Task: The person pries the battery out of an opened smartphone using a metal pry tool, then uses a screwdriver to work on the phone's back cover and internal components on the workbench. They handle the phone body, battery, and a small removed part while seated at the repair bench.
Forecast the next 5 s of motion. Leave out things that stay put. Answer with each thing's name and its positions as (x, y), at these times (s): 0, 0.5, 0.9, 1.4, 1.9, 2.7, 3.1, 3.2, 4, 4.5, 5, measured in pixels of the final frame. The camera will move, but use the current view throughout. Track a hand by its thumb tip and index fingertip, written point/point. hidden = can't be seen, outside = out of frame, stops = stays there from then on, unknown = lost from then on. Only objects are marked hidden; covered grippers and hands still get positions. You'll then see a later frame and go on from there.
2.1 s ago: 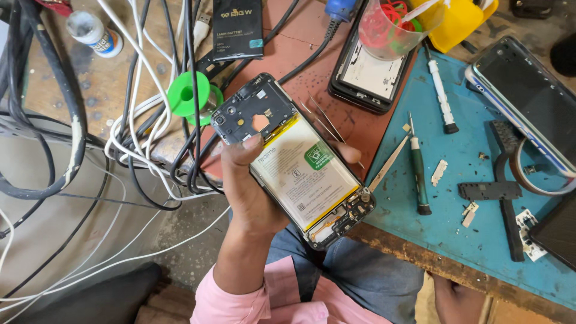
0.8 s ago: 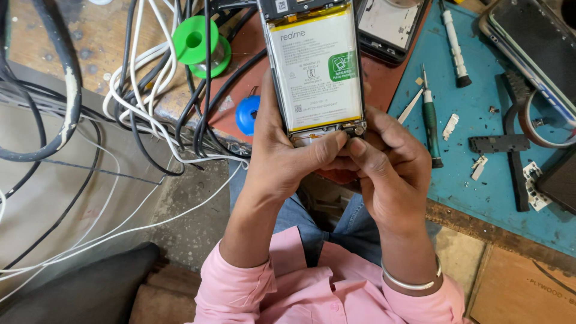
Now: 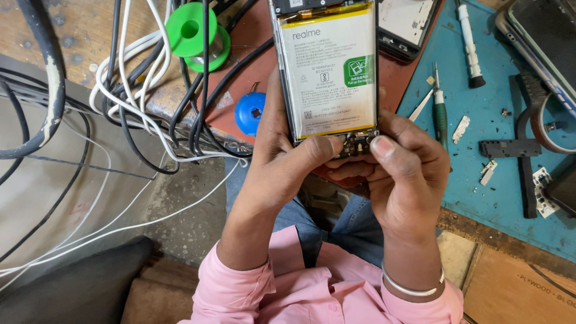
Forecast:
opened Realme smartphone: (326, 56) (331, 59) (333, 67) (334, 65) (343, 104) (318, 130) (318, 133) (315, 132) (320, 117) stops
curved metal tweezers: (355, 85) (355, 85) (355, 85) (355, 85) (355, 85) (355, 85) (355, 85) (355, 85) (457, 111) (445, 117) (438, 112)
left hand: (332, 140)/(317, 72) (328, 140)/(311, 57) (330, 143)/(309, 61) (329, 146)/(308, 64) (294, 150)/(303, 78) (339, 199)/(325, 162) (336, 197)/(331, 161) (342, 199)/(334, 164) (362, 187)/(346, 153) stops
right hand: (386, 140)/(366, 122) (377, 134)/(362, 114) (375, 138)/(366, 123) (377, 141)/(366, 117) (430, 172)/(409, 145) (392, 156)/(384, 137) (389, 130)/(401, 113) (377, 117)/(397, 95) (425, 115)/(441, 103) (415, 133)/(440, 105) (401, 130)/(435, 93)

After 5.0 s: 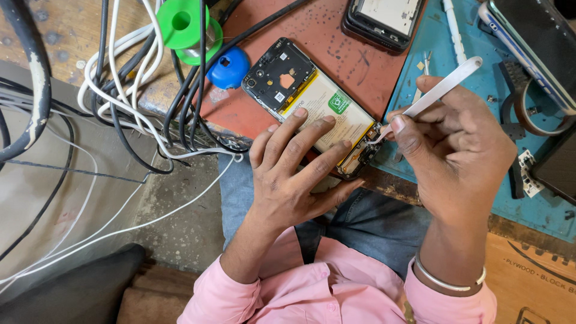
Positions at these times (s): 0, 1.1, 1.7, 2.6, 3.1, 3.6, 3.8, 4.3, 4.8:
curved metal tweezers: (429, 98) (435, 96) (439, 96) (436, 96) (436, 94) (434, 94) (434, 95) (449, 105) (450, 111)
left hand: (361, 178)/(346, 143) (360, 177)/(368, 147) (359, 177)/(356, 144) (360, 175)/(336, 135) (361, 175)/(337, 135) (361, 176)/(340, 136) (360, 176)/(345, 143) (361, 179)/(356, 148) (358, 176)/(366, 146)
right hand: (395, 118)/(426, 80) (406, 115)/(432, 81) (407, 116)/(433, 84) (403, 115)/(431, 87) (405, 116)/(433, 79) (404, 113)/(434, 79) (403, 112)/(432, 82) (417, 118)/(444, 98) (416, 123)/(450, 103)

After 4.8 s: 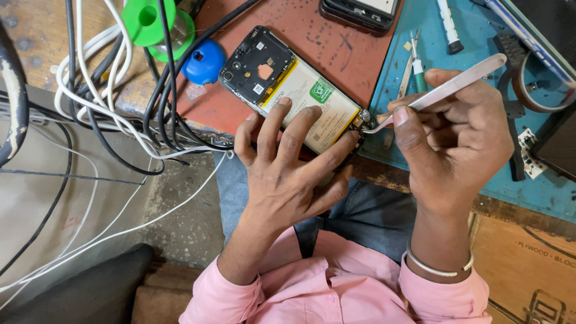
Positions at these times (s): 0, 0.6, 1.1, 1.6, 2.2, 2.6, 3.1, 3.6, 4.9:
curved metal tweezers: (438, 94) (397, 161) (389, 162) (385, 165) (411, 170) (468, 175) (431, 159) stops
right hand: (404, 108)/(439, 85) (373, 151)/(371, 135) (374, 152)/(368, 133) (386, 162)/(372, 134) (393, 137)/(386, 132) (432, 153)/(448, 141) (393, 150)/(407, 134) (388, 143)/(400, 131) (389, 146)/(402, 132)

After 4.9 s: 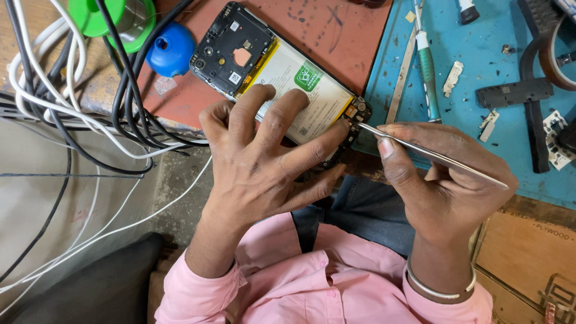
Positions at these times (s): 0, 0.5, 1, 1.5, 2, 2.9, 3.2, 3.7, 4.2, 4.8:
opened Realme smartphone: (280, 83) (280, 83) (280, 83) (280, 83) (280, 82) (280, 82) (281, 85) (281, 85) (283, 85) (276, 111)
curved metal tweezers: (433, 154) (431, 155) (431, 156) (431, 155) (427, 163) (445, 159) (450, 156) (451, 155) (428, 125) (355, 91)
left hand: (341, 165)/(344, 127) (341, 166)/(344, 126) (341, 167)/(344, 127) (341, 166)/(344, 126) (344, 166)/(344, 128) (334, 170)/(351, 127) (334, 173)/(348, 129) (338, 171)/(350, 129) (337, 170)/(349, 129) (306, 184)/(288, 172)
right hand: (387, 139)/(402, 122) (387, 138)/(401, 124) (390, 141)/(402, 125) (388, 136)/(402, 122) (383, 142)/(396, 128) (399, 137)/(413, 126) (405, 136)/(423, 119) (407, 136)/(427, 119) (386, 102)/(402, 84) (401, 132)/(401, 110)

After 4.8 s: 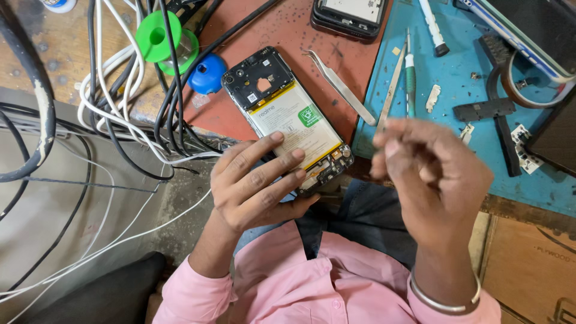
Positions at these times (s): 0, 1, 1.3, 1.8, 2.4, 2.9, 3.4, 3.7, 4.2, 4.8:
opened Realme smartphone: (288, 121) (281, 93) (288, 89) (305, 101) (306, 104) (302, 104) (282, 94) (284, 80) (279, 85) (279, 84)
black plastic speaker cover: (483, 109) (483, 109) (483, 109) (483, 109) (483, 109) (483, 109) (483, 109) (483, 109) (505, 123) (480, 140)
left hand: (313, 185)/(298, 172) (289, 123)/(297, 48) (265, 144)/(312, 94) (255, 157)/(324, 99) (259, 157)/(329, 99) (257, 157)/(326, 100) (245, 135)/(317, 81) (231, 87)/(301, 58) (226, 98)/(293, 56) (230, 102)/(292, 56)
right hand: (392, 138)/(391, 121) (346, 166)/(326, 141) (368, 167)/(342, 144) (368, 167)/(348, 164) (365, 169)/(347, 162) (366, 172)/(342, 164) (371, 180)/(361, 151) (488, 123)/(536, 105) (490, 120)/(523, 123) (460, 140)/(492, 151)

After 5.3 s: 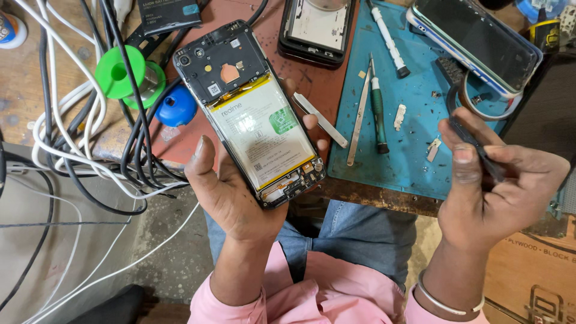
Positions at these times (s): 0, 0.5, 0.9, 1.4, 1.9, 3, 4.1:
opened Realme smartphone: (250, 113) (247, 116) (251, 109) (252, 110) (253, 112) (285, 86) (281, 100)
black plastic speaker cover: (476, 149) (497, 137) (461, 128) (320, 178) (303, 180) (336, 173) (339, 181)
left hand: (196, 138)/(263, 89) (196, 137)/(267, 89) (203, 132)/(274, 103) (182, 143)/(278, 98) (163, 159)/(261, 87) (320, 185)/(310, 133) (321, 192)/(309, 140)
right hand: (464, 142)/(494, 154) (489, 131)/(494, 139) (464, 135)/(469, 134) (331, 175)/(359, 157) (310, 178)/(337, 158) (348, 170)/(352, 159) (374, 170)/(356, 156)

